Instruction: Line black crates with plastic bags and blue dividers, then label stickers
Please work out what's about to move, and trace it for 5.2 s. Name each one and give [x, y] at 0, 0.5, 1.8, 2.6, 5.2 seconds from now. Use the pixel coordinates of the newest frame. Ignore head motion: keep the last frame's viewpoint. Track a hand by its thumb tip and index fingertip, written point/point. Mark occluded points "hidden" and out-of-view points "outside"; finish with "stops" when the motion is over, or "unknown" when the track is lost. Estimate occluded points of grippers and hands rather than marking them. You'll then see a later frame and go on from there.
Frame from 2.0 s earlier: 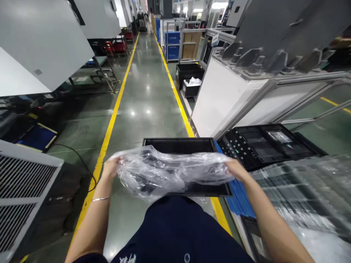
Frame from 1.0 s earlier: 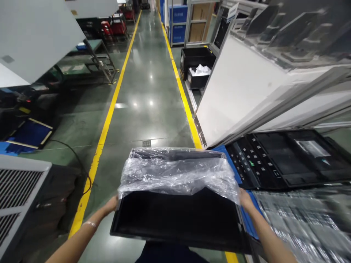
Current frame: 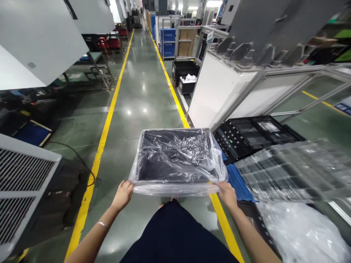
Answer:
clear plastic bag: [178, 162] [181, 158] [177, 163] [169, 161] hidden
left hand: [131, 189]/[135, 187] [138, 156]/[136, 155] [168, 168]/[166, 167] [189, 158]/[191, 153] unknown
right hand: [220, 191]/[213, 185] [228, 169]/[226, 171] [200, 121]/[200, 121] [207, 155]/[206, 150] [217, 153]/[215, 154]

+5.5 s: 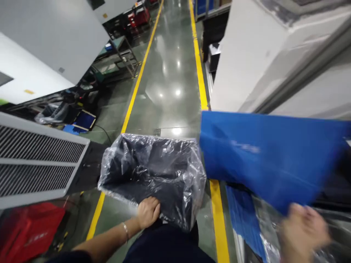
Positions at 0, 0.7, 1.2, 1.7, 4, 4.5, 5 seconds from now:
clear plastic bag: [154, 177] [152, 178] [152, 178] [152, 178] hidden [150, 176] [129, 141]
black plastic crate: [154, 178] [155, 178] [155, 178] [155, 178] hidden [150, 176] [133, 141]
blue divider sheet: [213, 160] [168, 166] [127, 172] [148, 166] hidden [162, 172] [175, 199]
black folding crate: [337, 183] [337, 183] [337, 183] [337, 183] [337, 183] [337, 183] [345, 168]
left hand: [159, 204]/[158, 209] [105, 214]/[110, 215] [128, 171]/[133, 159] [145, 170]/[151, 156] unknown

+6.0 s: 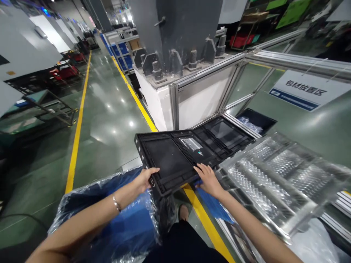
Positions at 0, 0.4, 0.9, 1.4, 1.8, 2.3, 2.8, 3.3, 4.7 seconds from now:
black folding crate: [178, 157] [140, 188] [103, 243] [99, 246] stops
white label strip: hidden hidden hidden hidden hidden [106, 221] [109, 219] [131, 182] [177, 66]
left hand: [158, 171]/[157, 172] [86, 220]/[94, 220] outside [125, 239]/[128, 226] [121, 224]/[123, 222] [108, 237]/[108, 237] [113, 236]/[111, 235] [110, 235]/[109, 234] [138, 213]/[140, 198]
right hand: [195, 182]/[193, 169] [167, 211]/[167, 205] outside [136, 212]/[138, 211] [124, 209]/[125, 211] [115, 236]/[117, 235] [118, 233]/[122, 236] [140, 177]/[142, 175] [182, 71]/[188, 71]

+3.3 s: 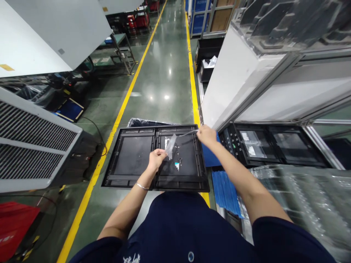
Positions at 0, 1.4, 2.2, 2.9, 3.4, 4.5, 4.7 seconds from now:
black folding crate: [155, 157] [155, 157] [155, 157] [158, 160] [151, 162] [138, 171] [150, 162]
white label strip: [189, 133] [320, 28] hidden hidden hidden hidden hidden
left hand: [169, 155]/[167, 154] [183, 156]/[187, 148] [183, 157]/[187, 148] [188, 159]/[187, 149] [141, 194]/[138, 181] [78, 178]/[81, 178] [76, 173]/[62, 169]
right hand: [200, 132]/[199, 133] [326, 36]/[331, 41] unknown

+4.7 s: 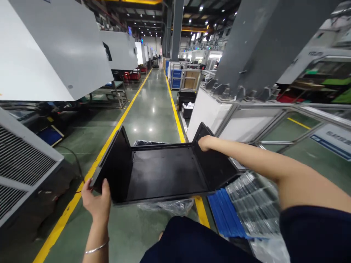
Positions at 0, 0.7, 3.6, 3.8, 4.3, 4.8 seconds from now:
black folding crate: [165, 172] [175, 169] hidden [169, 150] [173, 152] [161, 144]
left hand: [106, 178]/[88, 177] [145, 204]/[143, 197] unknown

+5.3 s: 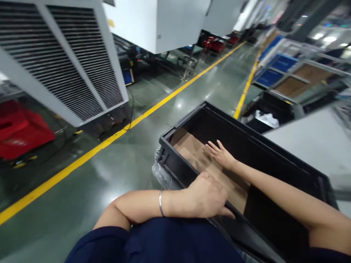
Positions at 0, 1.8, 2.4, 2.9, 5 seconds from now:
black folding crate: [236, 179] [298, 261] stops
left hand: [238, 225]/[216, 198] outside outside unknown
right hand: [215, 154]/[206, 151] outside outside outside unknown

